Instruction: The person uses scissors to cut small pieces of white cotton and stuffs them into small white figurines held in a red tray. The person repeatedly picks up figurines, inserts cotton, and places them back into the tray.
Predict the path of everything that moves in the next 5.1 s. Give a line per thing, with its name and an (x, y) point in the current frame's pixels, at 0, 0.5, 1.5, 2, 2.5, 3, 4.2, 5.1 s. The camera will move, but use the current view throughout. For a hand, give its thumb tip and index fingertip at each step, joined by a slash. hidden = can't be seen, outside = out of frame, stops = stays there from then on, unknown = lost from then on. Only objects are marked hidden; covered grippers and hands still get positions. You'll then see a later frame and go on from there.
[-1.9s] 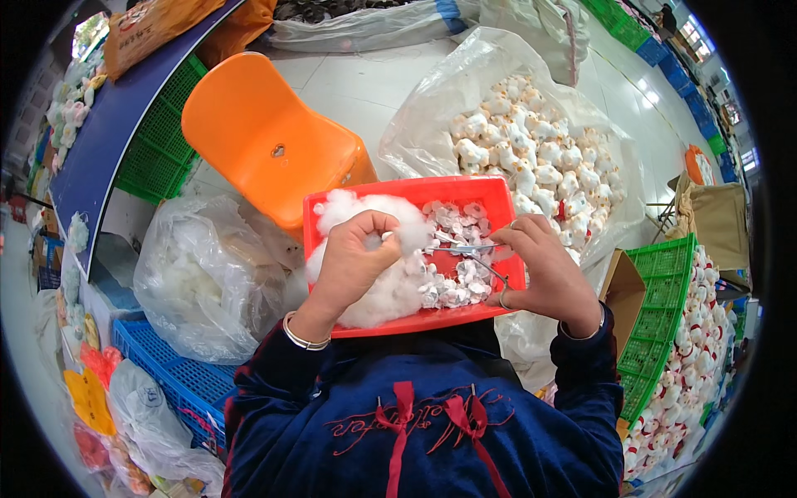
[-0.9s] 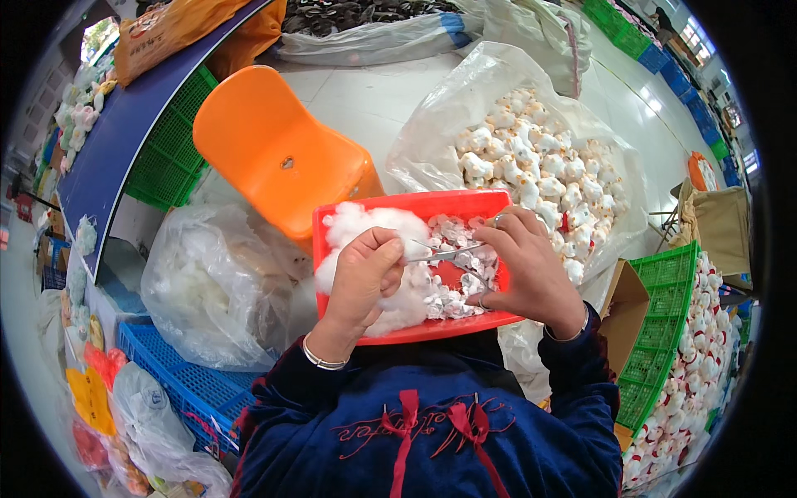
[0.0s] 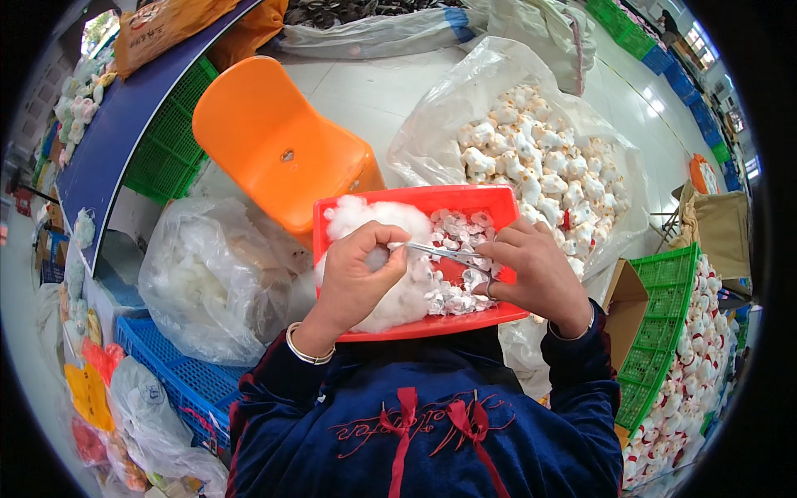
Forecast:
metal scissor-style forceps: (443, 253) (441, 260) (454, 253) (441, 259) (413, 266) (431, 237) (423, 241) (429, 247)
small white fabric figurine piece: (396, 247) (393, 249) (401, 247) (402, 234) (399, 207) (389, 209) (386, 208) (394, 227)
left hand: (400, 254)/(402, 241) (394, 245)/(397, 240) (392, 239)/(395, 237) (397, 237)/(401, 229) (395, 227)/(389, 210) (384, 220)/(389, 212) (387, 216)/(388, 202) (389, 222)/(394, 220)
right hand: (485, 290)/(482, 256) (474, 300)/(467, 262) (480, 297)/(477, 239) (466, 296)/(466, 273) (398, 312)/(405, 293) (442, 286)/(456, 249) (432, 296)/(446, 265) (451, 284)/(458, 260)

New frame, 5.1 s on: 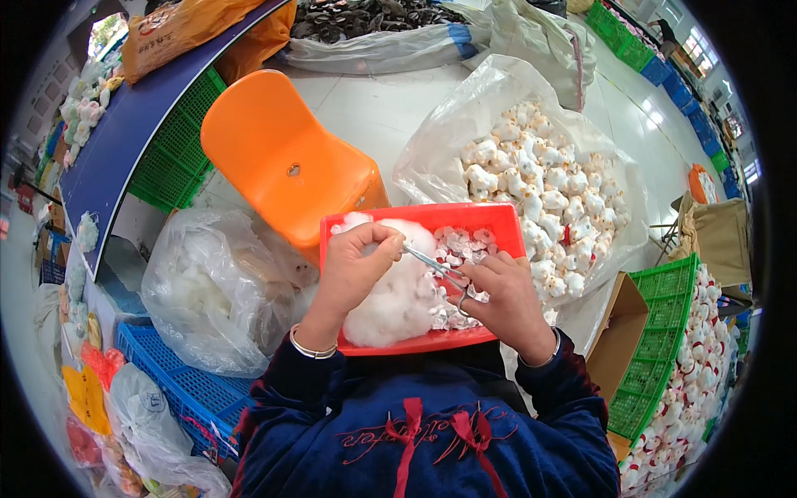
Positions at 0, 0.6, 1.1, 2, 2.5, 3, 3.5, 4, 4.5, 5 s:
metal scissor-style forceps: (435, 264) (437, 267) (444, 268) (428, 281) (500, 259) (483, 266) (473, 293) (471, 283) (469, 293) (467, 296)
small white fabric figurine piece: (401, 244) (404, 247) (405, 253) (404, 236) (428, 271) hidden hidden hidden hidden hidden
small white fabric figurine piece: hidden hidden hidden hidden hidden (442, 264) (443, 269) (436, 271) (440, 282) (439, 282)
left hand: (396, 240)/(401, 237) (393, 246)/(400, 240) (399, 252)/(408, 246) (400, 249)/(397, 236) (416, 275)/(416, 264) (427, 288)/(427, 274) (436, 272)/(439, 262) (425, 272)/(432, 267) (434, 275)/(443, 271) (433, 280)/(435, 275)
right hand: (456, 301)/(462, 277) (466, 304)/(469, 263) (473, 299)/(473, 274) (428, 329)/(445, 322) (514, 305)/(516, 275) (517, 277)/(513, 269) (501, 322)/(501, 298) (507, 314)/(505, 292) (501, 317)/(496, 298) (477, 331)/(478, 289)

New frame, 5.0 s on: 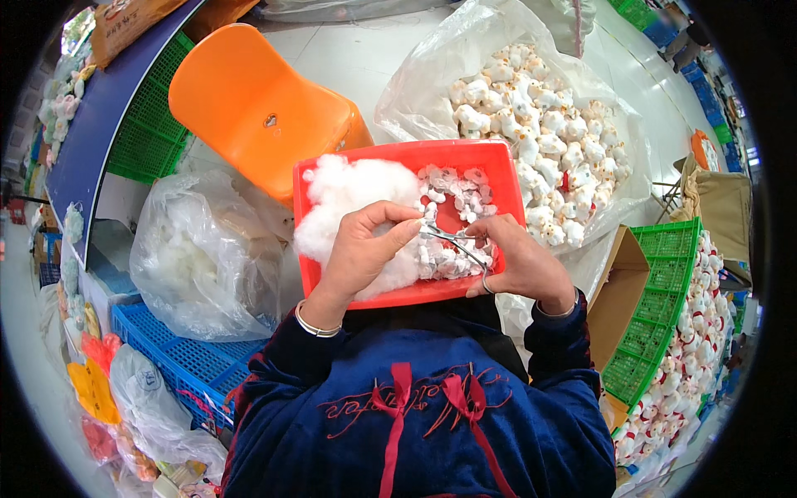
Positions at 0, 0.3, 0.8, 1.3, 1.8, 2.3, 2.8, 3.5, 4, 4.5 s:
metal scissor-style forceps: (456, 243) (453, 245) (433, 227) (426, 256) (439, 259) (436, 263) (459, 267) (449, 277) (461, 240) (462, 251)
small white fabric figurine piece: (423, 228) (419, 227) (408, 209) (396, 251) (407, 250) (398, 249) (401, 258) (405, 269) (411, 225) (416, 232)
left hand: (415, 225)/(419, 220) (408, 222)/(410, 220) (398, 212)/(395, 212) (389, 244)/(381, 253) (401, 245)/(405, 249) (407, 256)/(408, 253) (376, 245)/(379, 231) (395, 270)/(384, 269) (404, 219)/(397, 251) (412, 228)/(410, 240)
right hand: (468, 282)/(468, 235) (472, 282)/(470, 251) (447, 281)/(454, 240) (460, 281)/(447, 252) (468, 284)/(461, 265) (471, 291)/(468, 273) (479, 296)/(483, 278) (484, 301)/(483, 283) (508, 264)/(501, 245) (508, 267)/(507, 252)

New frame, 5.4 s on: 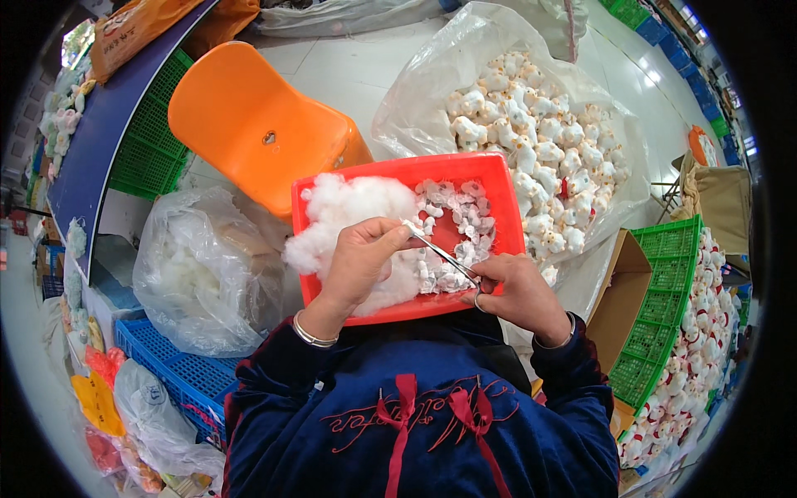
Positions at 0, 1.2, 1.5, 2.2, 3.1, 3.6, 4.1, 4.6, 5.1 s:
metal scissor-style forceps: (448, 259) (442, 266) (443, 277) (448, 293) (484, 272) (478, 268) (431, 258) (464, 252) (460, 263)
small white fabric figurine piece: (411, 229) (408, 248) (407, 260) (407, 275) (441, 251) (406, 225) (401, 218) (406, 230) (408, 245)
left hand: (403, 228)/(409, 233) (401, 237)/(404, 238) (393, 251)/(399, 253) (408, 272)/(416, 267) (365, 240)/(370, 237) (388, 222)/(396, 225) (384, 216)/(398, 210) (400, 230)/(403, 226) (414, 249)/(416, 242)
right hand: (468, 299)/(479, 282) (451, 317)/(458, 277) (457, 325)/(456, 284) (465, 333)/(462, 304) (498, 317)/(514, 301) (481, 316)/(484, 278) (456, 298)/(454, 250) (489, 284)/(488, 260) (486, 294)/(481, 265)

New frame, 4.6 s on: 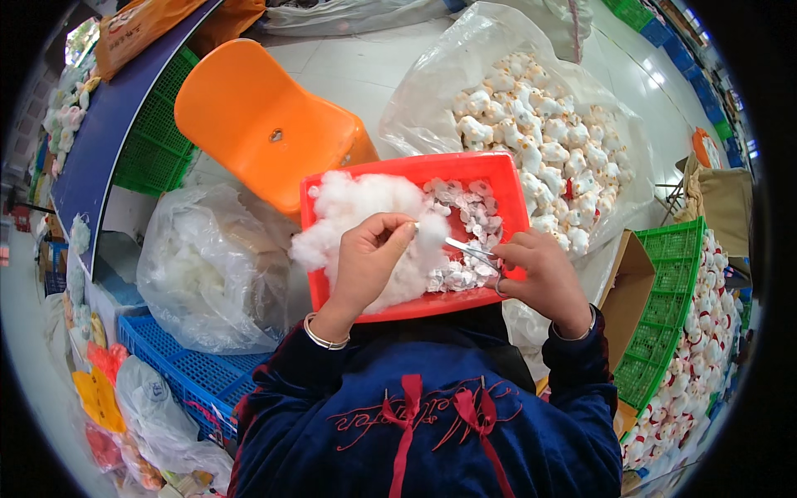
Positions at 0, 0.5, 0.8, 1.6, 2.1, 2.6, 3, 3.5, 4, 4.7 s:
small white fabric figurine piece: (413, 228) (416, 242) (405, 233) (417, 230) (425, 249) (414, 233) stops
tuft of white cotton: (432, 232) (431, 242) (426, 238) (434, 237) (439, 260) (432, 258) (431, 252) (430, 256) (431, 249) (435, 255)
left hand: (408, 227)/(411, 223) (422, 247)/(424, 240) (411, 238)/(411, 230) (409, 226)/(416, 226) (424, 249)/(427, 251) (412, 234)/(415, 235) (410, 234)/(416, 233) (412, 238)/(414, 237) (406, 235)/(412, 232) (416, 238)/(419, 238)
right hand: (496, 283)/(495, 259) (493, 292)/(488, 264) (490, 300)/(491, 249) (496, 279)/(496, 255) (502, 287)/(495, 262) (505, 284)/(500, 239) (510, 275)/(503, 250) (511, 275)/(501, 237) (506, 275)/(500, 251) (510, 277)/(504, 239)

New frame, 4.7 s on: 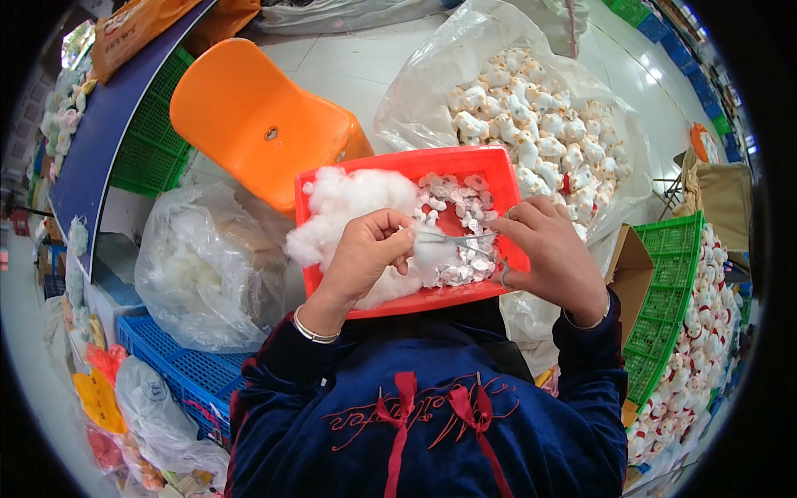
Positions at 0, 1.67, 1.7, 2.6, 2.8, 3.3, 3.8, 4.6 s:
metal scissor-style forceps: (463, 240) (444, 238) (444, 234) (459, 235) (451, 244) (444, 239) (451, 246) (455, 228)
tuft of white cotton: (430, 249) (418, 229) (419, 226) (419, 230) hidden hidden hidden hidden
left hand: (410, 233)/(413, 232) (400, 228)/(404, 227) (400, 228)/(404, 226) (402, 230)/(406, 230) (409, 238)/(412, 236) (404, 243)/(406, 228) (406, 238)/(413, 234) (389, 222)/(397, 221)
right hand: (505, 271)/(499, 232) (494, 270)/(484, 227) (495, 267)/(485, 229) (504, 260)/(495, 237) (500, 265)/(490, 241) (497, 268)/(486, 237) (495, 271)/(482, 242) (490, 264)/(483, 218)

